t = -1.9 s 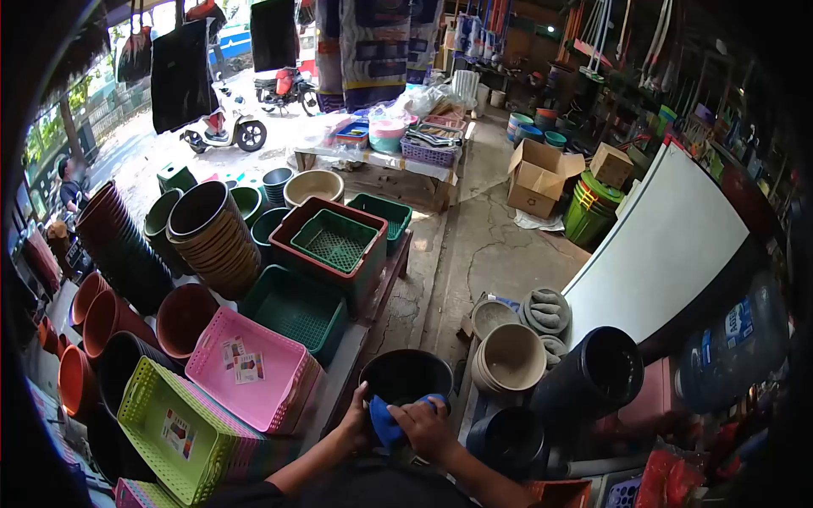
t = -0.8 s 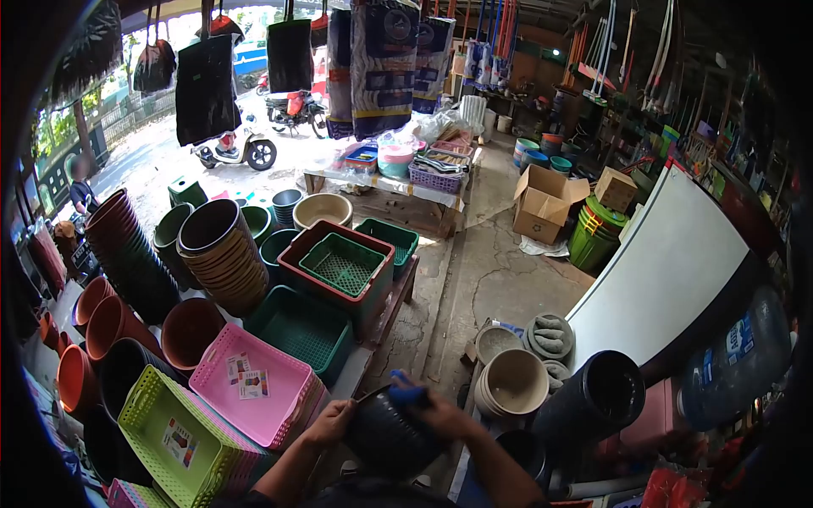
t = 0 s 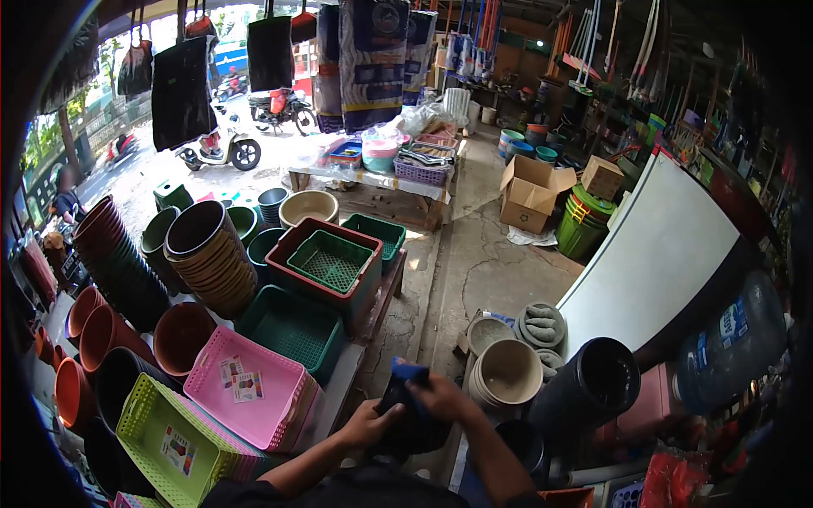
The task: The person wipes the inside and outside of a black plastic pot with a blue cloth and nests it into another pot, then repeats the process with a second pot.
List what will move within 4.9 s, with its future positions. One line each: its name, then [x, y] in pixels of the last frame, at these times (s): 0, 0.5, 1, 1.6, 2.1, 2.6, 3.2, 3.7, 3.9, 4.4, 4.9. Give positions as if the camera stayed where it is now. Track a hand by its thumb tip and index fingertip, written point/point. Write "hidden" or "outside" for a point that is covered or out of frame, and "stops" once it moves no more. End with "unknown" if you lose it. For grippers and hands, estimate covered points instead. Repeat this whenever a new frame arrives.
blue cloth: [410, 380] [471, 382] [478, 413] [545, 481] [551, 507] [495, 477] [409, 451] [406, 455] stops
black plastic pot: [413, 419] [419, 414] [433, 424] [517, 429] [512, 447] stops
left hand: [393, 404]/[402, 409] [392, 394]/[399, 400] [421, 394]/[430, 399] [505, 448]/[508, 437] [492, 480]/[496, 468] [464, 467]/[477, 457] [365, 450]/[357, 446] [375, 448]/[361, 443] stops
right hand: [410, 397]/[405, 371] [466, 395]/[464, 385] [462, 439]/[480, 411] [545, 492]/[531, 487] outside [507, 483]/[496, 480] [405, 452]/[410, 456] stops

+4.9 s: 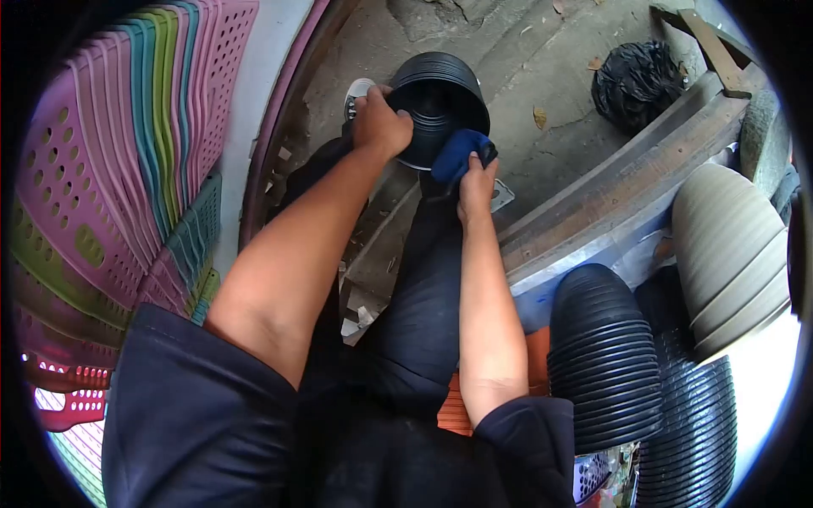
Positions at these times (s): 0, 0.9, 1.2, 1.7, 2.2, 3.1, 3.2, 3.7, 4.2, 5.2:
blue cloth: [460, 155] [519, 311] [533, 476] hidden hidden hidden hidden hidden hidden hidden
black plastic pot: [436, 119] [483, 301] outside hidden hidden hidden hidden hidden hidden outside
left hand: [401, 114]/[383, 93] [383, 388]/[442, 166] outside unknown
right hand: [474, 153]/[485, 150] [558, 309]/[558, 292] [588, 488]/[593, 453] outside outside unknown

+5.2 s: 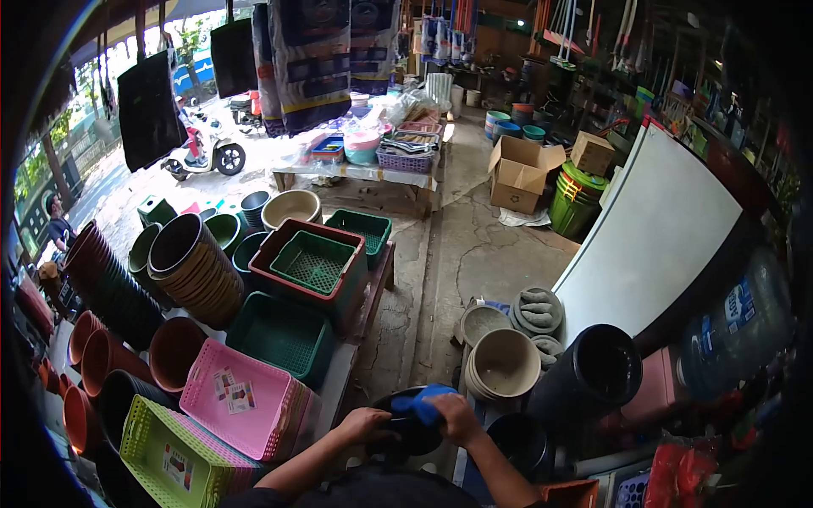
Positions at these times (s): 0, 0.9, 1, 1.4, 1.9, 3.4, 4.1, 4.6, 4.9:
blue cloth: [426, 404] [395, 393] [398, 404] [422, 374] [424, 395] [467, 385] [538, 497] outside outside
black plastic pot: [406, 424] [389, 427] [390, 437] [413, 424] [373, 366] [411, 403] [496, 416] [517, 441] [513, 443]
left hand: [397, 438]/[383, 425] [369, 401]/[379, 410] [371, 402]/[385, 411] [358, 402]/[374, 415] [318, 383]/[355, 366] [396, 398]/[400, 395] [491, 456]/[498, 451] [494, 481]/[500, 465] [487, 480]/[492, 466]
right hand: [438, 419]/[427, 401] [398, 418]/[414, 381] [391, 432]/[401, 390] [427, 391]/[420, 376] [395, 412]/[404, 385] [458, 399]/[454, 395] [543, 506]/[539, 495] outside outside

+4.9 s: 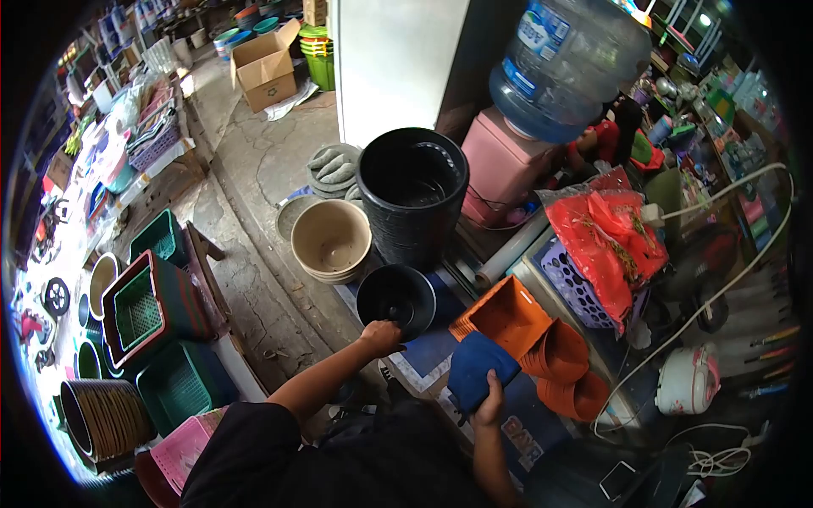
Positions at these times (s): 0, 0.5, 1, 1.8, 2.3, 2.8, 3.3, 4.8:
blue cloth: [480, 370] [371, 366] [349, 385] [350, 370] [352, 373] [352, 376] [339, 374] hidden
black plastic pot: hidden [328, 379] [328, 379] [326, 379] [325, 380] [323, 384] [305, 386] [244, 374]
left hand: [405, 353]/[398, 337] [336, 391]/[333, 379] [320, 416]/[317, 415] [322, 394]/[316, 398] [323, 394]/[315, 397] [320, 398]/[309, 400] [295, 405]/[284, 405] [240, 412]/[211, 389]
right hand: [493, 371]/[481, 361] [376, 366]/[370, 362] [343, 383]/[358, 382] [347, 368]/[355, 363] [349, 371]/[355, 365] [348, 374]/[354, 371] [337, 369]/[346, 366] [271, 378]/[271, 370]

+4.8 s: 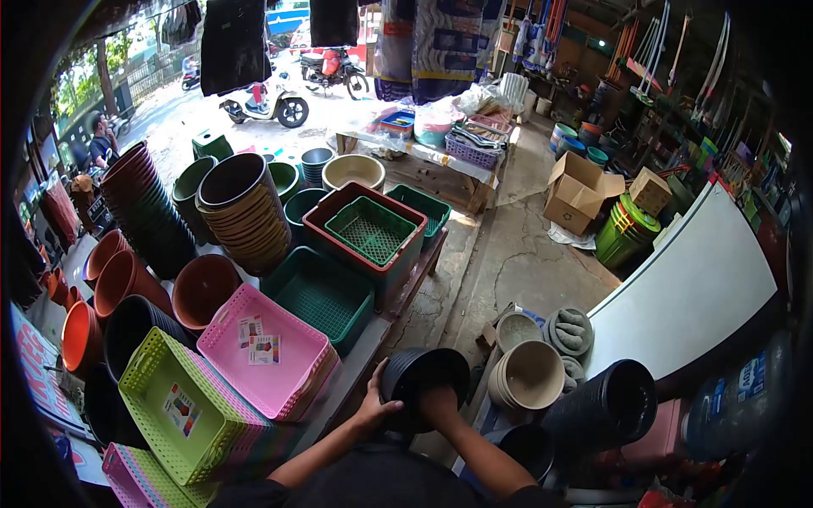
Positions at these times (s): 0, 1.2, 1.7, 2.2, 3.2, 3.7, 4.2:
blue cloth: hidden [414, 395] [447, 390] [516, 371] [478, 378] [417, 384] [476, 379]
black plastic pot: [424, 387] [430, 383] [427, 373] [428, 391] [390, 408] [409, 425] [423, 358]
left hand: [401, 405]/[385, 359] [403, 398]/[389, 358] [400, 385]/[389, 350] [397, 391]/[398, 373] [407, 423]/[398, 413] [397, 387]/[411, 400] [367, 352]/[405, 349]
right hand: [418, 403]/[422, 398] [425, 405]/[415, 398] [448, 410]/[446, 387] [521, 381]/[516, 366] [474, 401]/[484, 377] [418, 416]/[418, 383] [453, 400]/[456, 380]

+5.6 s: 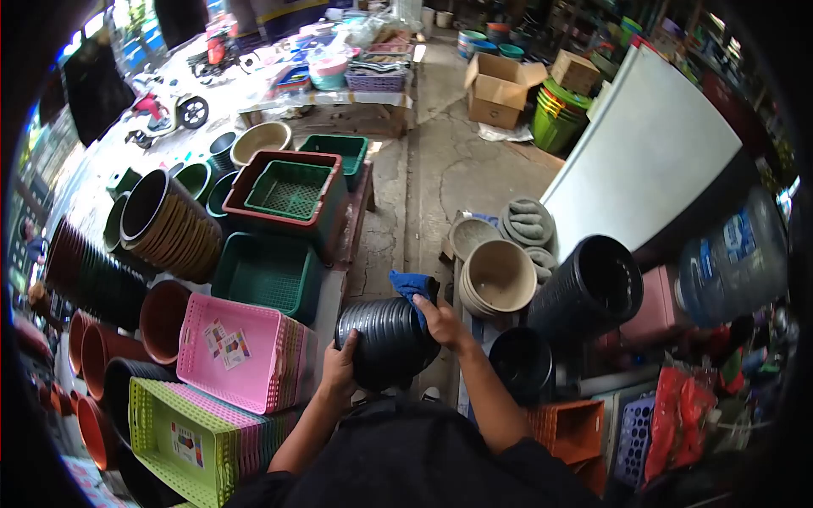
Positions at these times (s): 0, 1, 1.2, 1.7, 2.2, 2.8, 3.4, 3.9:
blue cloth: [413, 290] [588, 402] [585, 423] [565, 395] [410, 388] [409, 382] [407, 378] [411, 373]
black plastic pot: [386, 342] [523, 346] [523, 361] stops
left hand: [353, 331]/[362, 330] [511, 388]/[515, 381] [505, 403]/[510, 391] [497, 399]/[512, 388] [361, 407]/[358, 400] [372, 385]/[365, 379] [374, 380]/[367, 376] [375, 374]/[370, 373]
right hand: [416, 299]/[408, 297] [591, 414]/[591, 402] [587, 435]/[589, 424] [567, 408]/[569, 396] [415, 391]/[415, 393] [412, 379]/[419, 373] [410, 373]/[415, 372] [416, 367]/[423, 361]

